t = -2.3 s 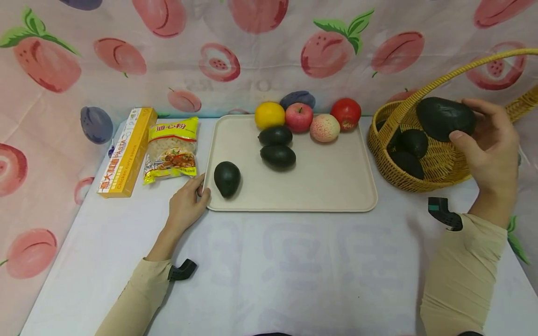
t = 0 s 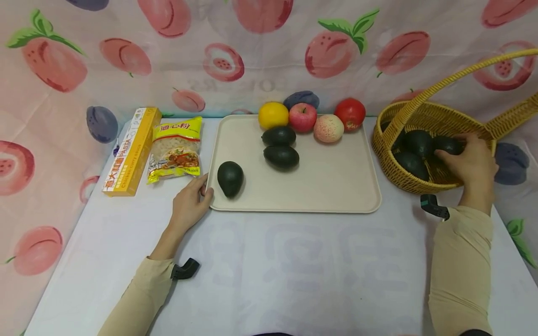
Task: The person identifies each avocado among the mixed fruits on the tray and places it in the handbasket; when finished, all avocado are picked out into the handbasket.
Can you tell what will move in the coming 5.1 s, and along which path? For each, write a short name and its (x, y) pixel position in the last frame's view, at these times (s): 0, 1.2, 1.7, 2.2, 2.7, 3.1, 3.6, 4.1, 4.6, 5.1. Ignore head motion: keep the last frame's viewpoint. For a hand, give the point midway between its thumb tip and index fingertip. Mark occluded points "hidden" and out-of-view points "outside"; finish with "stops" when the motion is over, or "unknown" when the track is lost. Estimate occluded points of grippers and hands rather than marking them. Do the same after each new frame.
dark green avocado: (282, 157) (282, 157) (282, 157) (282, 157) (282, 157) (282, 157) (282, 157) (281, 157) (287, 157) (304, 147)
right hand: (450, 141) (455, 124) (448, 113) (421, 115) (380, 126) (336, 141) (297, 154) (288, 159) (292, 159) (307, 148)

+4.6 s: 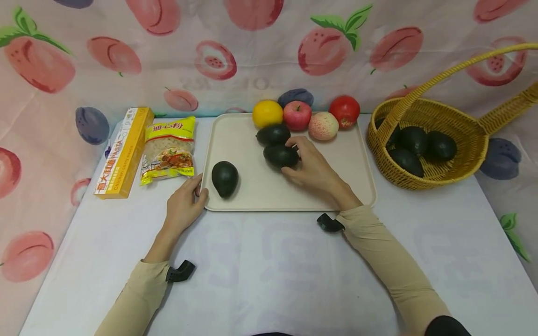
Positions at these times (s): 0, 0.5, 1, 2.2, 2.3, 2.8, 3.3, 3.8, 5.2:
dark green avocado: (282, 156) (299, 146) (322, 134) (387, 119) (393, 119) (428, 114) (460, 113) (444, 109) (418, 113)
right hand: (287, 157) (301, 146) (326, 135) (396, 121) (402, 120) (440, 114) (470, 112) (452, 110) (421, 107)

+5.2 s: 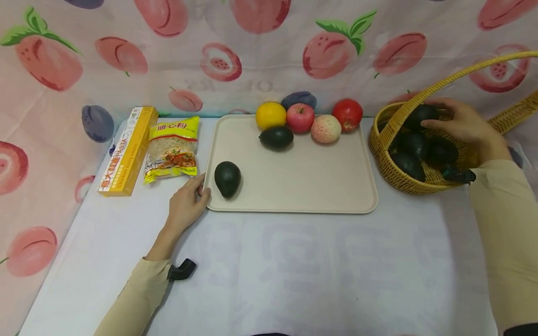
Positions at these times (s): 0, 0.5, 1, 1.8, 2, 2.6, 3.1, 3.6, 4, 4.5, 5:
dark green avocado: (421, 117) (421, 122) (416, 125) stops
right hand: (424, 111) (417, 118) (425, 117) (431, 115) (431, 116) (418, 129) (379, 146) (347, 153) (323, 159) (300, 161) (264, 166)

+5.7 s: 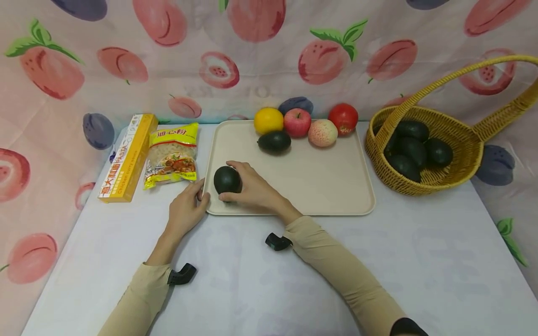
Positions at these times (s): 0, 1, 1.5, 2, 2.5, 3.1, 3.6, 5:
dark green avocado: (227, 182) (245, 174) (268, 165) (294, 161) (323, 156) (361, 150) (404, 147) (443, 157)
right hand: (225, 179) (243, 172) (266, 163) (293, 157) (323, 154) (364, 149) (408, 146) (446, 147)

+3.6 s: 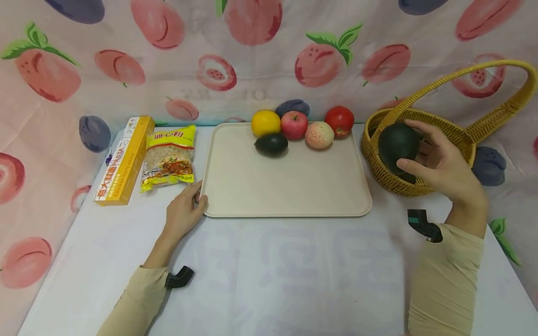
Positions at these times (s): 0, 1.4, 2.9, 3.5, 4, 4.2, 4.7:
dark green avocado: (398, 148) (436, 158) (428, 166) (424, 171) stops
right hand: (403, 148) (439, 149) (422, 159) (424, 152) (425, 146) (422, 145) (411, 143)

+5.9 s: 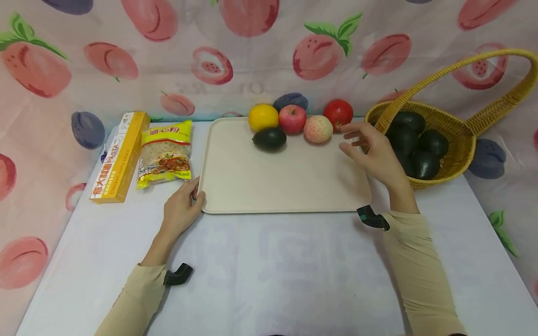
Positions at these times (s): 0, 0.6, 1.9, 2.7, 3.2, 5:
dark green avocado: (269, 139) (269, 139) (269, 139) (276, 147) (295, 142) (417, 114)
right hand: (342, 138) (306, 141) (270, 141) (277, 146) (297, 141) (425, 113)

